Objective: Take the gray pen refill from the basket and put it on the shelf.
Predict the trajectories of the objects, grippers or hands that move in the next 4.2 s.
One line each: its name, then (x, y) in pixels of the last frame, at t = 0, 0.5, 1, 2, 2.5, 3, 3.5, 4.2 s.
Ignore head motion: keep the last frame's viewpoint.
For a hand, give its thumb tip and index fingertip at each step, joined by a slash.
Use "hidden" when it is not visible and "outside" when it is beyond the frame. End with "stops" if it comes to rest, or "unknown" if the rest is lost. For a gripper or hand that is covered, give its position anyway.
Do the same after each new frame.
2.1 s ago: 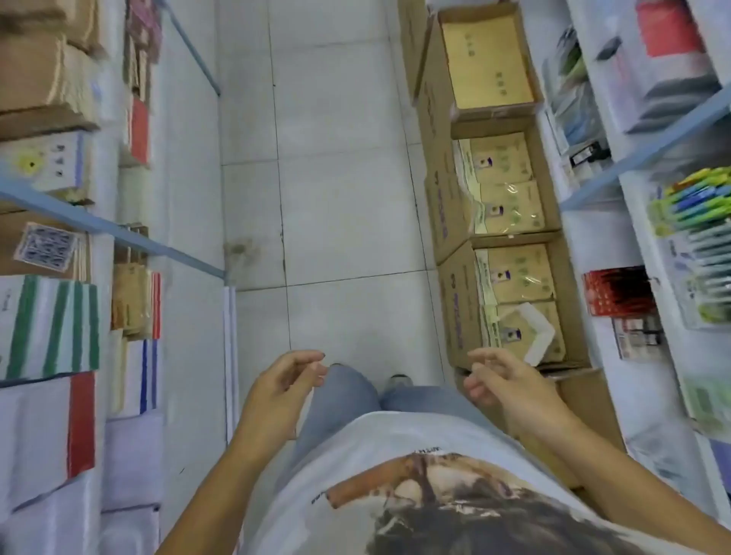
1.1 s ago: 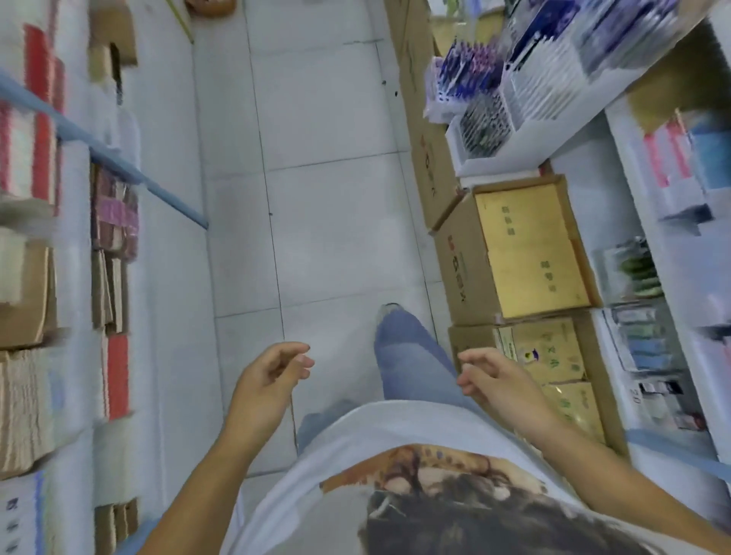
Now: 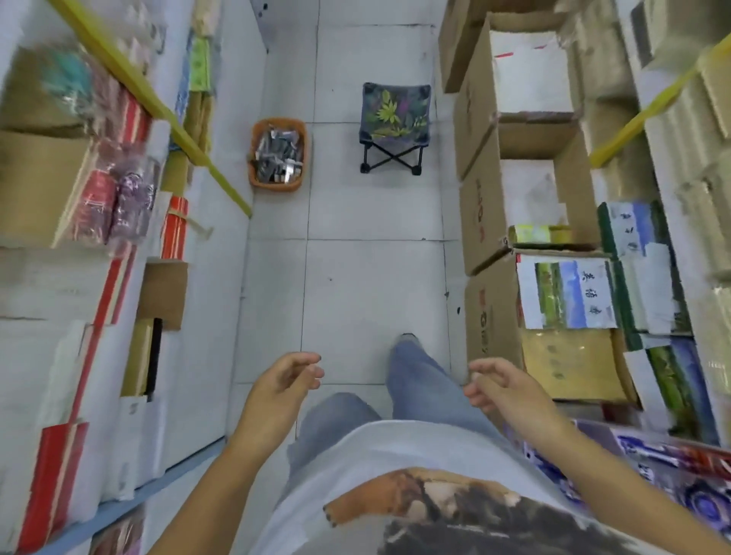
left hand: (309, 366)/(319, 361) (268, 178)/(273, 173) (255, 47)/(259, 37) (217, 17)/(212, 8) (268, 103)/(265, 100) (279, 164)/(271, 175) (277, 169)/(264, 176) (259, 151)/(263, 149)
right hand: (477, 376)/(466, 369) (400, 134)/(391, 131) (365, 12)/(357, 19) outside (243, 52)/(243, 60) (274, 144)/(258, 145) (279, 151)/(264, 149) (265, 133)/(259, 133)

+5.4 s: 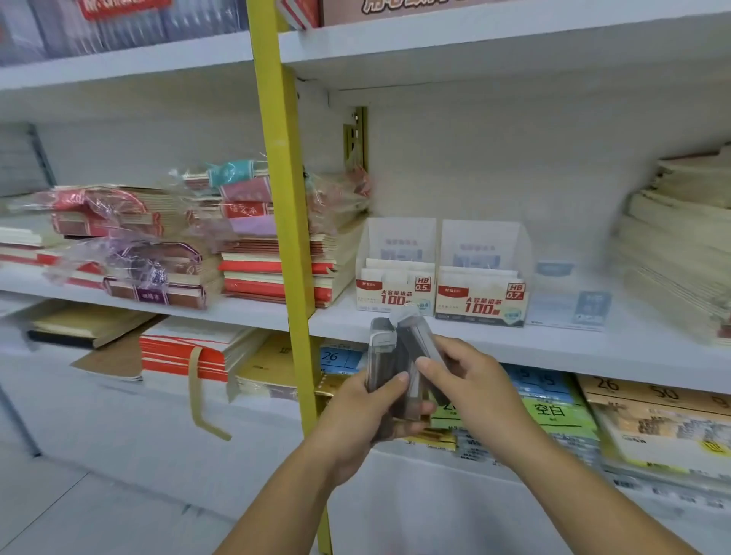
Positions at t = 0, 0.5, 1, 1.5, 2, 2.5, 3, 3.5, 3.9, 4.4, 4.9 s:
gray refill case with white cap: (425, 355) (428, 362) (431, 275) (380, 234) (374, 239) (368, 237) (368, 237) hidden hidden hidden hidden
gray refill case with white cap: (408, 368) (388, 351) (372, 304) (355, 289) (352, 288) (376, 267) (389, 205) (378, 246) (367, 239) stops
gray refill case with white cap: (383, 372) (367, 360) (353, 314) (338, 296) (332, 294) (334, 290) (334, 283) (337, 294) (347, 289) (373, 281) (381, 207)
gray refill case: (380, 328) (364, 322) (349, 284) (330, 268) (323, 266) (331, 258) (326, 270) (320, 283) (327, 279) (324, 286) (335, 282)
left hand: (408, 373)/(411, 359) (413, 372)/(405, 357) (381, 315)/(382, 313) (353, 294)/(356, 285) (351, 291)/(352, 286) (354, 288)/(359, 278) (348, 297)/(355, 280) (336, 286)/(346, 276) (345, 282)/(356, 277) (358, 296)/(359, 289) (341, 284)/(352, 284)
right hand: (419, 356)/(408, 332) (423, 362)/(432, 309) (428, 268)/(448, 224) (385, 225)/(384, 204) (377, 217)/(371, 208) (373, 240)/(370, 235) (397, 189)/(399, 170) (377, 223)/(376, 221) (363, 235)/(352, 224) (383, 256)/(377, 237) (392, 191)/(392, 175)

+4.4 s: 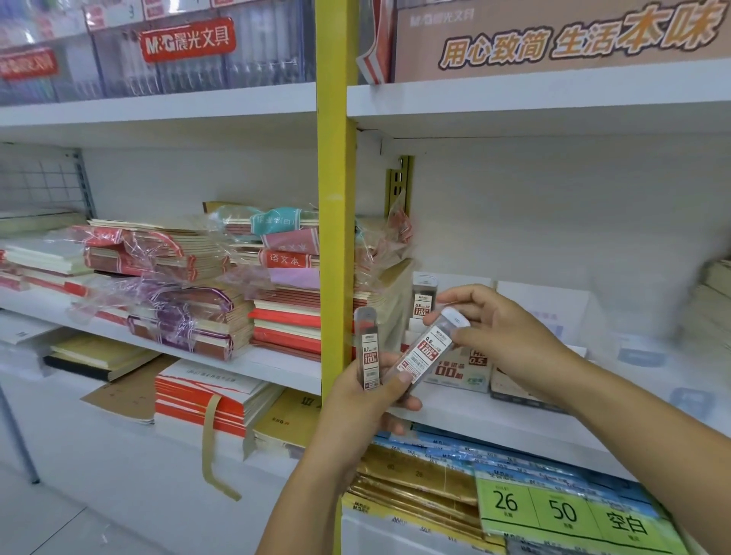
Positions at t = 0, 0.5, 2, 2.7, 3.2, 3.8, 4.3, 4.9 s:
gray refill case with white cap: (425, 352) (439, 269) (422, 302) stops
gray refill case: (368, 352) (382, 349) (539, 257) (508, 313) stops
left hand: (407, 369)/(406, 358) (387, 352)/(399, 353) (445, 370)/(434, 323) (444, 376)/(434, 327) outside outside outside outside
right hand: (438, 326)/(432, 303) (450, 251)/(453, 235) (560, 240)/(567, 217) (516, 287)/(506, 265) outside outside outside outside

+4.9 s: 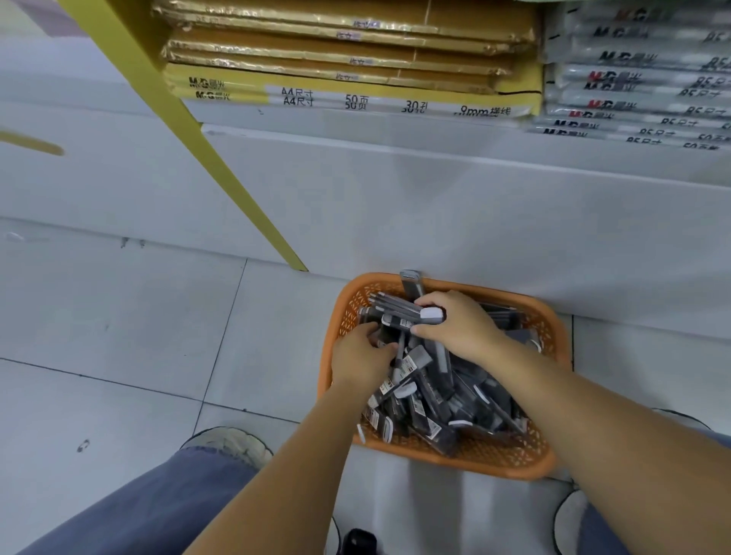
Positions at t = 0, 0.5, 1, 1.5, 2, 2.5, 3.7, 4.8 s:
gray refill case: (437, 340) (472, 354) (491, 373) (484, 384) (494, 348) hidden hidden hidden
left hand: (391, 342)/(386, 326) (361, 333)/(369, 319) (378, 356)/(390, 332) (408, 360)/(409, 348) (415, 257)/(432, 257) unknown
right hand: (410, 327)/(412, 298) (446, 325)/(449, 305) (464, 332)/(466, 310) (449, 344)/(449, 318) (430, 305)/(427, 259) unknown

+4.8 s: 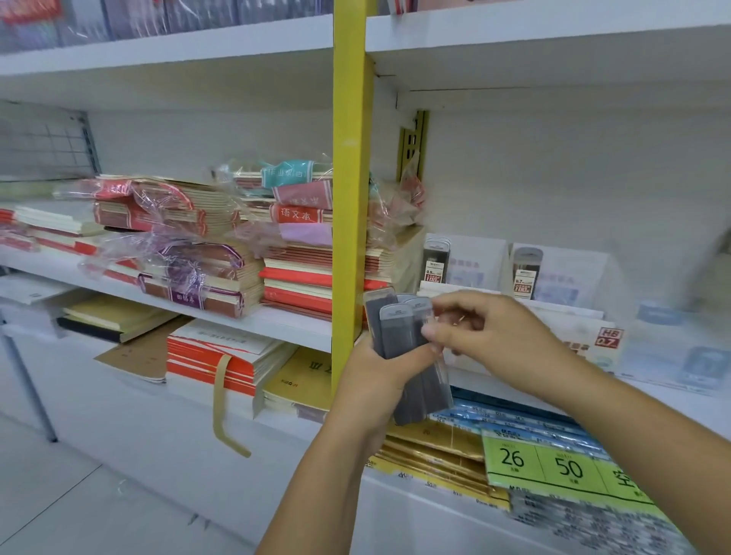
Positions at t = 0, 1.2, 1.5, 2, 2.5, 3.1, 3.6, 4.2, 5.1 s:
gray refill case: (432, 355) (566, 221) (534, 264) (546, 270) (546, 270) (546, 270) hidden hidden hidden
gray refill case: hidden hidden hidden (481, 338) (535, 358) (557, 353) (541, 265) (558, 274) (558, 274)
gray refill case: hidden hidden hidden hidden hidden (476, 354) (472, 339) (502, 359) (534, 353)
gray refill case: (401, 362) (406, 352) (430, 347) (441, 354) (451, 378) (458, 382) (452, 361) (475, 389) (448, 387)
left hand: (445, 344)/(422, 316) (436, 334)/(427, 311) (455, 332)/(454, 313) (475, 339)/(475, 321) (488, 365)/(497, 353) (498, 366)/(492, 348) (492, 340)/(482, 354) (521, 377)/(512, 372) (489, 365)/(487, 356)
right hand: (421, 327)/(418, 305) (579, 197)/(584, 172) (532, 248)/(542, 228) (520, 281)/(506, 270) (550, 325)/(539, 311) (572, 320)/(578, 298) (538, 246)/(539, 229) (512, 334)/(504, 320) (553, 338)/(558, 318)

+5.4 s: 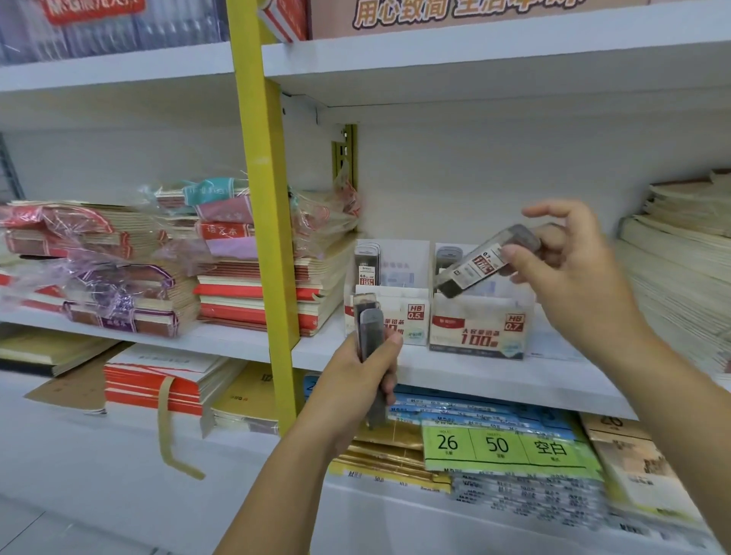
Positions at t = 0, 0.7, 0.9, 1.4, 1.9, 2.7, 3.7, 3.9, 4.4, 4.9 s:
gray refill case: (482, 263) (447, 276) stops
gray refill case: (372, 363) (381, 351) (398, 356) (443, 358) (441, 366) (474, 275) (476, 275) (476, 275) (476, 275) hidden
gray refill case: hidden (359, 335) (373, 339) (400, 366) (391, 361) (394, 334) (445, 355) (440, 369) (511, 248) (474, 273)
gray refill case: hidden hidden hidden hidden hidden (379, 329) (372, 345) (370, 342) (384, 330) (386, 323)
left hand: (399, 334)/(400, 349) (388, 336)/(398, 324) (407, 341)/(415, 330) (429, 364)/(435, 356) (428, 377)/(425, 362) (403, 336)/(411, 326) (419, 362)/(411, 347) (409, 355)/(408, 346) (397, 325)/(418, 331) (397, 333)/(401, 330)
right hand: (502, 246)/(522, 220) (455, 252)/(446, 241) (434, 296)/(422, 278) (453, 331)/(458, 309) (451, 328)/(451, 311) (472, 258)/(471, 246) (472, 353)/(457, 321) (454, 373)/(442, 349) (504, 243)/(523, 194) (468, 255)/(470, 244)

